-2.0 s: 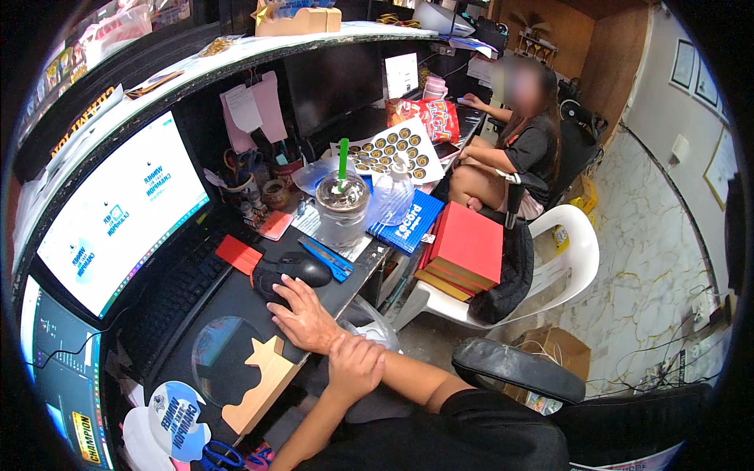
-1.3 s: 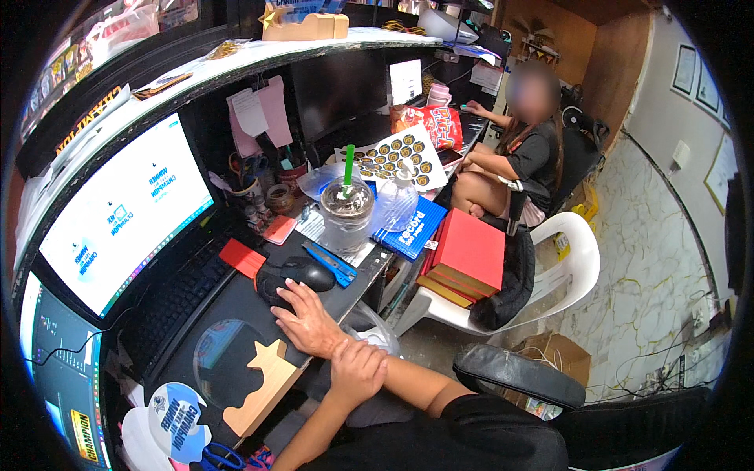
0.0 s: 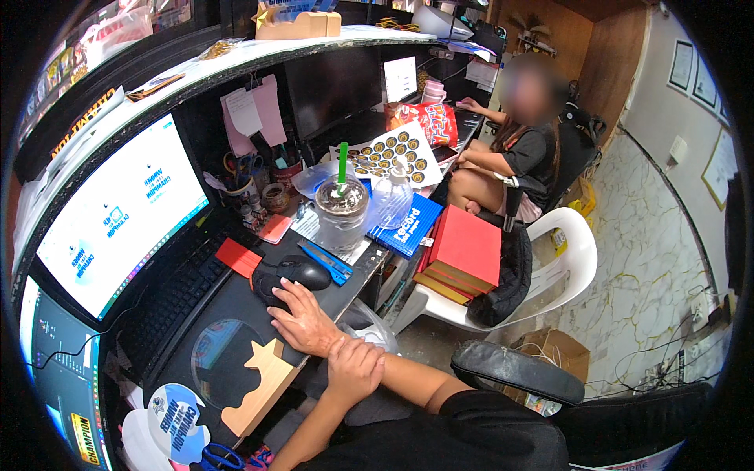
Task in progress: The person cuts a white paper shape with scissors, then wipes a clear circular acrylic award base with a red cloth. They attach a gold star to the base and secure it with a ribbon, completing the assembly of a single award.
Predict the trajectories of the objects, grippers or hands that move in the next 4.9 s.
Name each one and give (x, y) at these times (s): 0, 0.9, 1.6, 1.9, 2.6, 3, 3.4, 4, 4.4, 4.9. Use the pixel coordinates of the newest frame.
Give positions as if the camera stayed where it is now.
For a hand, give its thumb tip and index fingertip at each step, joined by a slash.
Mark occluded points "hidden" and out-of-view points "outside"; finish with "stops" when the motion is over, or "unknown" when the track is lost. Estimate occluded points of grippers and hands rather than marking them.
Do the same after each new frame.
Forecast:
red and black cloth: (265, 281) (265, 281) (265, 281) (265, 281) (265, 281) (265, 281) (268, 284) (231, 397) (219, 403) (219, 416)
left hand: (382, 359)/(381, 351) (382, 360)/(381, 351) (382, 360)/(382, 350) (382, 359)/(381, 350) (381, 359)/(380, 350) (386, 358)/(385, 347) (315, 404)/(307, 393) (270, 404)/(213, 410) stops

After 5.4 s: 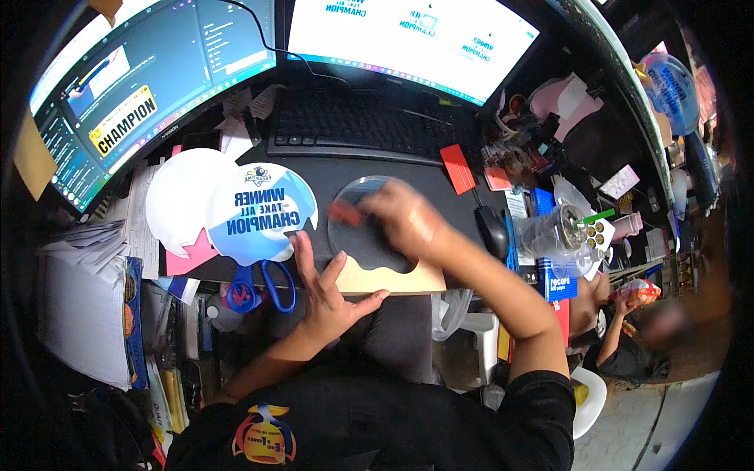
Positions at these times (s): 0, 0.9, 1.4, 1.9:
red and black cloth: (352, 213) (379, 178) (356, 175) (460, 205)
right hand: (381, 216)/(363, 207) (408, 182)/(390, 171) (383, 181)/(364, 168) (436, 259)/(439, 222)

